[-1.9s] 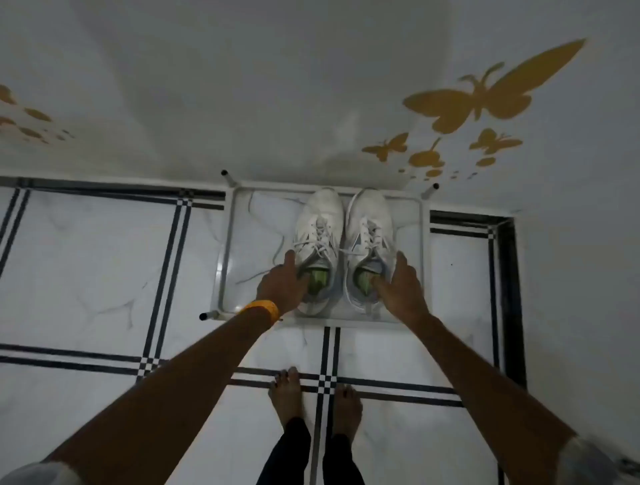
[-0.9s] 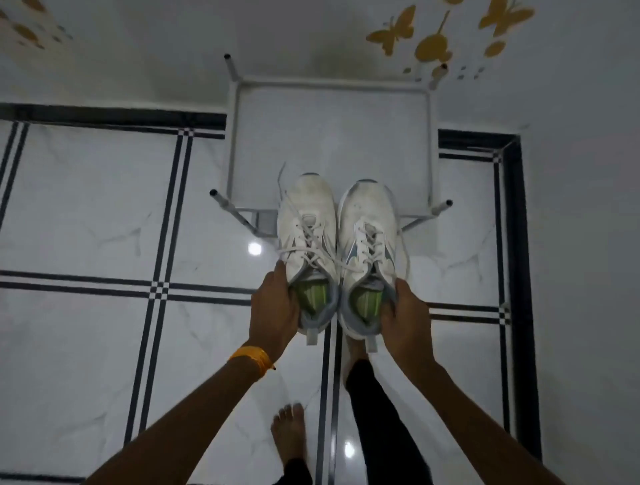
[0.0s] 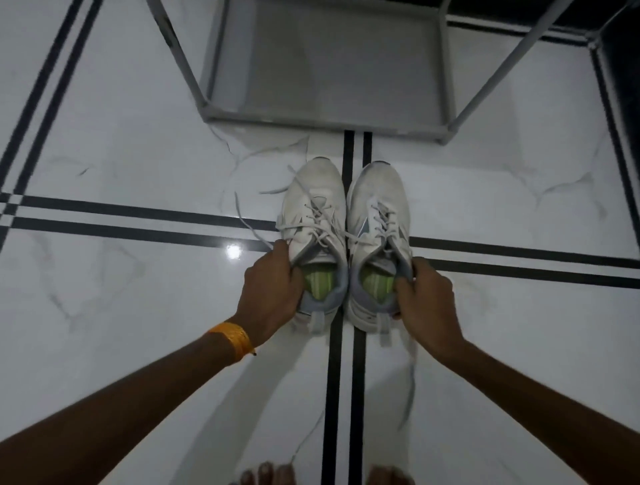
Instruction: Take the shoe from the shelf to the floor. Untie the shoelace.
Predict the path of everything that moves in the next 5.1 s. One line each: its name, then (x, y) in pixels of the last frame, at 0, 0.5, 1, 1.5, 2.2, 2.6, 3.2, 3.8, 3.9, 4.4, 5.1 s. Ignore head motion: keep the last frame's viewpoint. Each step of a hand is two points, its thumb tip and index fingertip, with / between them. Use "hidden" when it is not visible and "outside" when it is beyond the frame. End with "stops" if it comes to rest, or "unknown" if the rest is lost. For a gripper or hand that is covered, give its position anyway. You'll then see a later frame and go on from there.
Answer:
white sneaker: (315, 243) (316, 261) (318, 263) (322, 274) (328, 288) (327, 293) (330, 290) (330, 291) (328, 290) (325, 271) (327, 265)
white sneaker: (378, 246) (385, 258) stops
left hand: (299, 258)/(296, 253) (303, 241)/(299, 249) (317, 250)/(305, 256) (302, 224)/(270, 250) (375, 233)/(346, 217) (369, 163)/(361, 199) (359, 175)/(360, 147) (360, 173)/(360, 193) (350, 167)/(356, 187) (262, 192)/(268, 190) (313, 245)/(311, 239)
right hand: (398, 274)/(397, 273) (326, 248)/(318, 241) (331, 253)/(352, 254) (349, 251)/(389, 256) (371, 168)/(380, 170) (351, 200)/(357, 205) (455, 53)/(441, 64) (383, 158)/(388, 152) (348, 204)/(356, 179) (449, 202)/(444, 201) (356, 252)/(349, 258)

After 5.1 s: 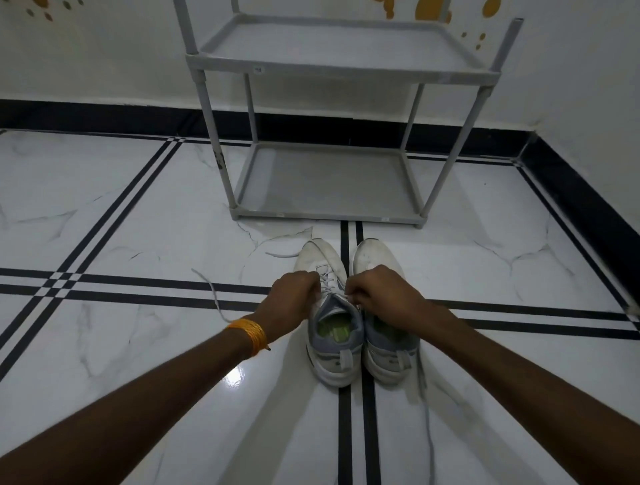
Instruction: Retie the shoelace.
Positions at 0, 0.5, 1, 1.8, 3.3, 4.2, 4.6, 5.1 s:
white sneaker: (331, 311) (325, 318) stops
left hand: (319, 294)/(317, 290) (306, 314)/(318, 291) (306, 298)/(303, 301) (323, 274)/(331, 274) (338, 300)/(334, 283) (329, 282)/(329, 292) (311, 282)/(320, 280) (293, 294)/(297, 292)
right hand: (356, 296)/(350, 303) (356, 308)/(349, 311) (344, 300)/(355, 316) (338, 280)/(329, 270) (335, 279)/(337, 280) (328, 284)/(330, 276) (349, 293)/(358, 293) (365, 298)/(376, 299)

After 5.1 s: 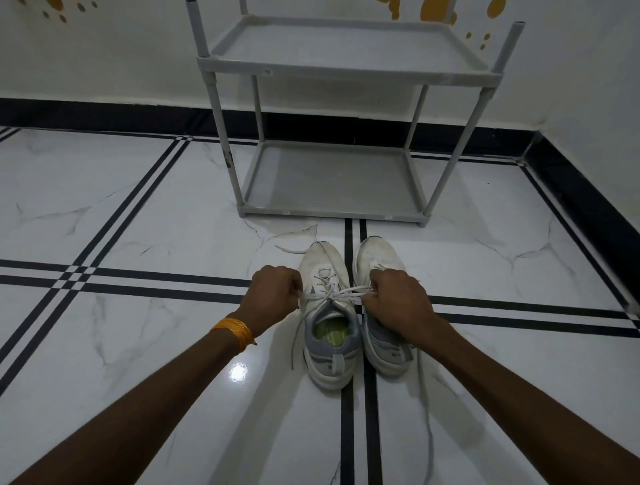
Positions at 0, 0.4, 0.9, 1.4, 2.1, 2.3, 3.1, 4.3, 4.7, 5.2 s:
white sneaker: (329, 314) (330, 314) (328, 314) (328, 315) (328, 314) (327, 314) (327, 315) (302, 309) stops
white sneaker: (384, 306) (384, 306) (384, 306) (384, 306) (384, 306) (384, 306) (384, 306) (389, 304) (376, 308) (369, 312)
left hand: (298, 288)/(301, 286) (302, 291)/(303, 282) (271, 296)/(275, 294) (291, 288)/(290, 280) (294, 295)/(291, 296) (321, 297)/(329, 265) (310, 311)/(310, 300) (371, 286)/(378, 270) (362, 289)/(359, 292) (372, 305)/(353, 301)
right hand: (368, 292)/(378, 294) (369, 294)/(370, 296) (386, 289)/(387, 296) (368, 283)/(370, 269) (345, 307)/(349, 306) (347, 310)/(347, 303) (357, 307)/(349, 296) (406, 298)/(409, 291) (387, 302)/(395, 306) (376, 312)/(403, 308)

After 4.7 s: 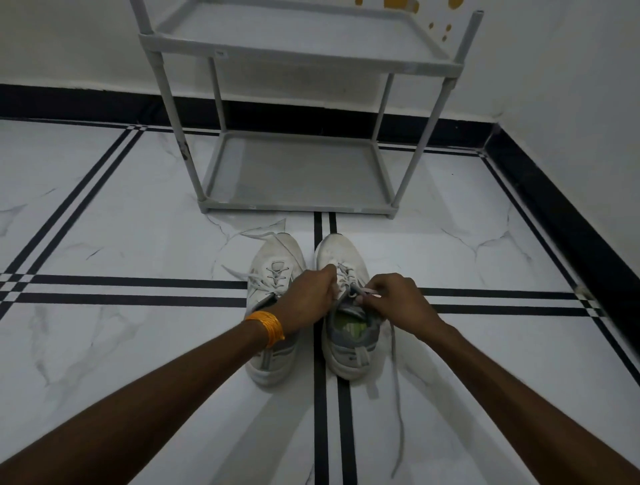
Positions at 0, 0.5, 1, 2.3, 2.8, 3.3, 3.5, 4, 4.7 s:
white sneaker: (346, 305) (338, 310) (338, 309) (339, 315) (339, 315) (340, 312) (339, 313) (338, 313) (333, 310)
left hand: (332, 285)/(330, 288) (343, 301)/(323, 298) (342, 305)/(324, 303) (360, 226)/(350, 262) (349, 260)/(350, 255) (352, 255)/(346, 263) (349, 246)/(351, 260) (322, 246)/(314, 248) (327, 288)/(324, 289)
right hand: (358, 297)/(366, 300) (347, 307)/(374, 302) (344, 308)/(365, 303) (351, 250)/(351, 253) (369, 185)/(364, 196) (363, 248)/(358, 249) (364, 232)/(358, 234) (384, 254)/(391, 258) (351, 298)/(353, 301)

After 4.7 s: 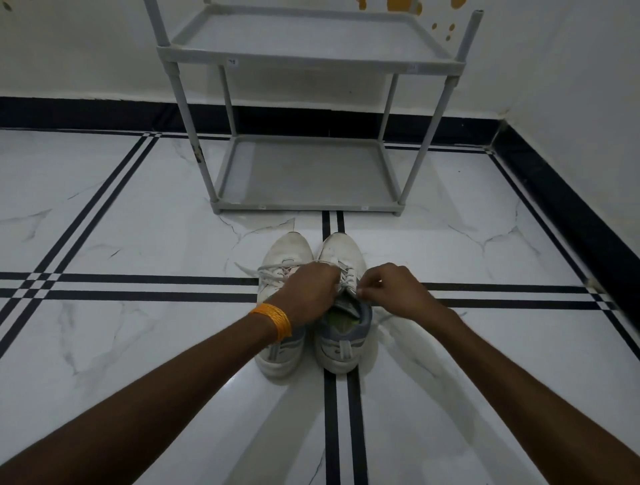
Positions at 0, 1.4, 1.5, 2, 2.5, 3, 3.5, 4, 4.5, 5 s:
left hand: (336, 282)/(333, 283) (324, 291)/(317, 292) (332, 283)/(319, 291) (341, 262)/(347, 271) (341, 270)/(349, 266) (355, 276)/(348, 275) (353, 279)/(346, 278) (344, 272)/(348, 271) (346, 273)/(352, 281) (341, 267)/(347, 262)
right hand: (359, 292)/(361, 294) (376, 299)/(380, 306) (370, 291)/(377, 303) (363, 271)/(352, 268) (359, 278)/(356, 273) (358, 278)/(363, 275) (347, 286)/(348, 279) (359, 275)/(355, 282) (352, 278)/(354, 268) (357, 274)/(352, 261)

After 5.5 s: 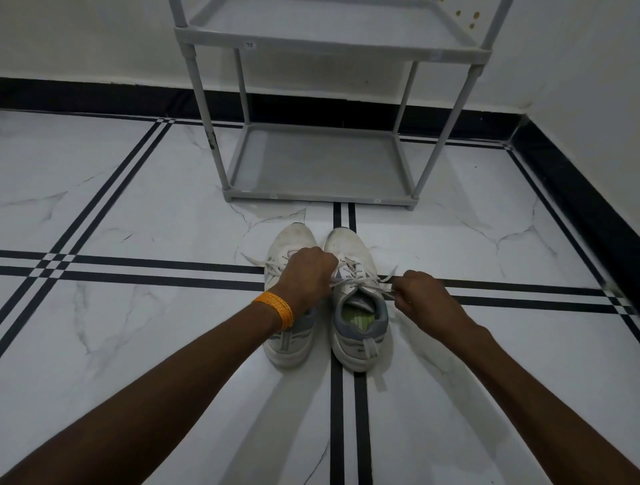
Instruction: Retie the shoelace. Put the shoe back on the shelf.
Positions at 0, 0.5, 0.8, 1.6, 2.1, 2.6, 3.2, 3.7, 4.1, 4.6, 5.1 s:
white sneaker: (290, 294) (290, 294) (290, 294) (290, 294) (290, 294) (290, 294) (290, 294) (284, 296) (293, 271) (338, 24) hidden
white sneaker: (356, 298) (357, 299) (356, 298) (353, 296) (352, 297) (354, 299) (352, 298) (350, 298) (345, 285) (397, 178) outside
left hand: (324, 278)/(324, 272) (327, 271)/(323, 271) (311, 270)/(312, 271) (315, 271)/(325, 250) (342, 279)/(338, 277) (352, 264)/(330, 286) (339, 273)/(326, 278) (293, 266)/(282, 237) (280, 283)/(269, 250) (298, 183)/(277, 126) outside
right hand: (400, 295)/(402, 298) (396, 284)/(396, 293) (423, 310)/(407, 304) (408, 272)/(407, 277) (369, 288)/(374, 286) (380, 308)/(382, 295) (389, 318)/(388, 307) (365, 296)/(377, 289) (362, 291)/(368, 289) (432, 203)/(430, 190) outside

